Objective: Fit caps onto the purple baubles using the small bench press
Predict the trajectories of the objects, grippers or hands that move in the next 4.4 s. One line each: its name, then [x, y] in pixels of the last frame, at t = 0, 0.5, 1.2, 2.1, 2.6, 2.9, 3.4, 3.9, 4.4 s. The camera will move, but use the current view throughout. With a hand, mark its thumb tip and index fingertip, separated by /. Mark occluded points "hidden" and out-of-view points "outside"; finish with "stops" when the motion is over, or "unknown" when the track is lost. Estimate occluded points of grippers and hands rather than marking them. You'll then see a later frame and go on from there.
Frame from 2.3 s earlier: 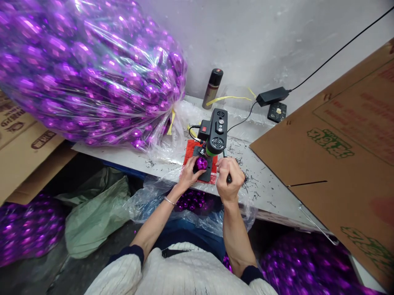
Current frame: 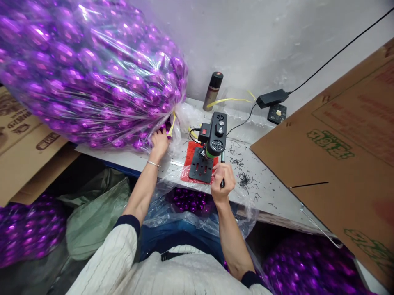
bench press lever handle: [222, 180] [224, 179] [229, 176] [228, 178] [227, 177] [227, 177] [220, 182] [218, 182] [231, 175]
purple bauble: [164, 138] [170, 144] [201, 167] [198, 162] [199, 163] stops
left hand: [168, 137]/[165, 129] [167, 144]/[167, 140] [204, 172]/[199, 159] [201, 166]/[197, 158] [202, 169]/[198, 158] [208, 169]/[203, 157] [207, 170]/[203, 157] [208, 169]/[203, 156] [207, 173]/[200, 158]
right hand: [220, 170]/[213, 177] [222, 168]/[213, 175] [224, 165]/[216, 173] [223, 166]/[215, 174] [223, 167]/[216, 174] [222, 167]/[215, 173] [216, 175]/[210, 177] [216, 176]/[210, 178] [225, 164]/[217, 171]

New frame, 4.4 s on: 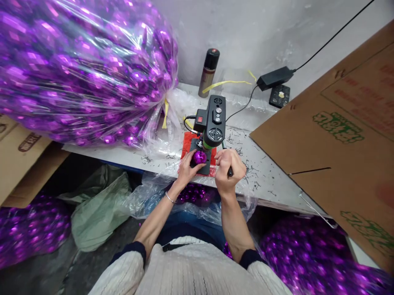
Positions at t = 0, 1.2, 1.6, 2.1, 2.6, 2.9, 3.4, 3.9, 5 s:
bench press lever handle: [230, 169] [221, 174] [221, 174] [222, 174] [222, 175] [222, 175] [223, 175] [218, 177] [228, 170]
purple bauble: hidden [159, 118] [175, 157] [190, 155] [201, 157] [201, 157] [202, 157] [202, 158] [199, 167]
left hand: [205, 165]/[197, 151] [165, 122]/[159, 118] [170, 153]/[174, 147] [195, 157]/[188, 150] [205, 162]/[198, 150] [205, 163]/[198, 150] [205, 164]/[201, 148] [206, 164]/[201, 149] [205, 178]/[198, 160]
right hand: [223, 158]/[214, 165] [217, 164]/[210, 171] [217, 164]/[210, 171] [217, 164]/[211, 171] [216, 164]/[210, 170] [216, 164]/[210, 169] [218, 165]/[211, 171] [215, 170]/[209, 173] [223, 158]/[215, 168]

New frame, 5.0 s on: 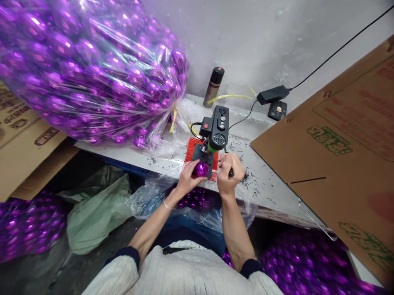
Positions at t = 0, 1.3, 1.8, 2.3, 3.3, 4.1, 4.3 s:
bench press lever handle: [231, 170] [223, 177] stops
purple bauble: hidden hidden hidden [169, 126] [187, 163] [204, 159] [205, 160]
left hand: [207, 181]/[201, 163] [172, 125]/[166, 115] unknown
right hand: [226, 159]/[218, 168] [219, 168]/[212, 172] stops

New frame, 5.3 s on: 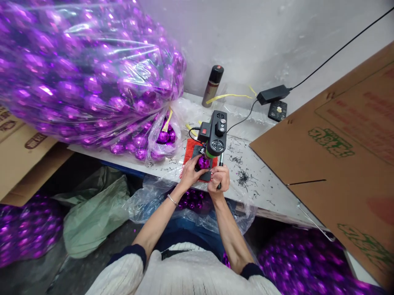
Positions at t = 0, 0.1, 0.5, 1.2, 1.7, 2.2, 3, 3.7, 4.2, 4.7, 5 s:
bench press lever handle: [219, 183] [215, 183] [229, 179] [223, 180] [224, 180] [224, 181] [223, 182] [220, 183] [219, 182] [224, 180] [223, 181]
purple bauble: [204, 163] [204, 164] [202, 186] hidden hidden hidden hidden hidden hidden hidden hidden
purple bauble: hidden hidden hidden [165, 133] [189, 168] [197, 164] [204, 163] [204, 163] [204, 162] [202, 195] hidden
left hand: [207, 169]/[202, 156] [207, 168]/[203, 155] [207, 195]/[202, 177] [172, 132]/[165, 128] [190, 167]/[187, 159] [202, 169]/[195, 155] [206, 169]/[202, 156] [206, 169]/[202, 156] [207, 169]/[203, 155] [199, 197]/[195, 178] [172, 137]/[171, 134]
right hand: [216, 176]/[211, 179] [214, 177]/[208, 181] [226, 165]/[217, 173] [220, 170]/[212, 176] [220, 170]/[212, 176] [220, 170]/[212, 175] [219, 171]/[212, 176] [217, 176]/[210, 178] [218, 175]/[211, 180] [221, 169]/[214, 176] [220, 170]/[212, 176]

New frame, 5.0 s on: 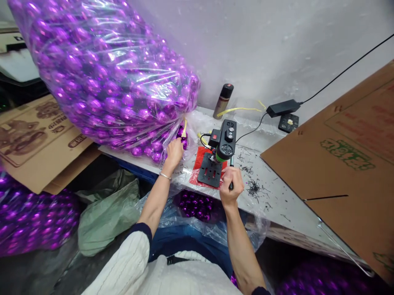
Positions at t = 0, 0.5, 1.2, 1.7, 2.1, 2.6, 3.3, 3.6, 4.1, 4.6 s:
bench press lever handle: [231, 184] [229, 183] [230, 183] [240, 175] [238, 177] [237, 179] [228, 186] [227, 187] [239, 177] [232, 183]
purple bauble: [183, 143] [184, 140] [198, 168] [199, 164] [204, 164] [211, 169] [213, 169] [213, 169] [210, 176] hidden
left hand: [184, 143]/[183, 141] [188, 146]/[183, 136] [194, 161]/[197, 163] [199, 161]/[198, 160] [207, 165]/[200, 159] [215, 175]/[209, 162] [215, 175]/[211, 163] [215, 175]/[211, 163] [214, 185]/[209, 170] [184, 147]/[182, 146]
right hand: [228, 172]/[221, 179] [228, 174]/[220, 179] [228, 174]/[220, 178] [236, 160]/[227, 171] [234, 165]/[226, 174] [232, 167]/[225, 172] [224, 179]/[219, 180] [225, 179]/[219, 181] [235, 167]/[227, 176] [228, 172]/[221, 179]

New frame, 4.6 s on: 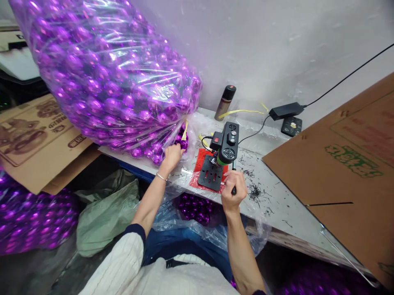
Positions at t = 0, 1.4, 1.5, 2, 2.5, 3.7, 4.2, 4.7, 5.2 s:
bench press lever handle: [234, 188] [236, 187] [235, 188] [236, 188] [230, 191] [232, 189] [230, 190] [230, 189] [243, 180]
purple bauble: [182, 145] [208, 167] [209, 168] [213, 173] [214, 172] [208, 208] hidden hidden hidden
purple bauble: hidden hidden hidden hidden hidden [186, 142] [184, 142] [183, 141] [203, 168]
left hand: [185, 148]/[183, 148] [211, 170]/[203, 163] [213, 173]/[205, 164] [216, 178]/[210, 166] [215, 177]/[211, 165] [213, 221]/[208, 199] [186, 137]/[184, 139] [185, 137]/[183, 135] [202, 167]/[200, 162]
right hand: [231, 176]/[223, 183] [232, 176]/[225, 182] [232, 177]/[225, 182] [232, 176]/[224, 181] [227, 182]/[221, 185] [230, 178]/[222, 184] [228, 180]/[220, 185] [228, 180]/[220, 184] [239, 168]/[230, 176]

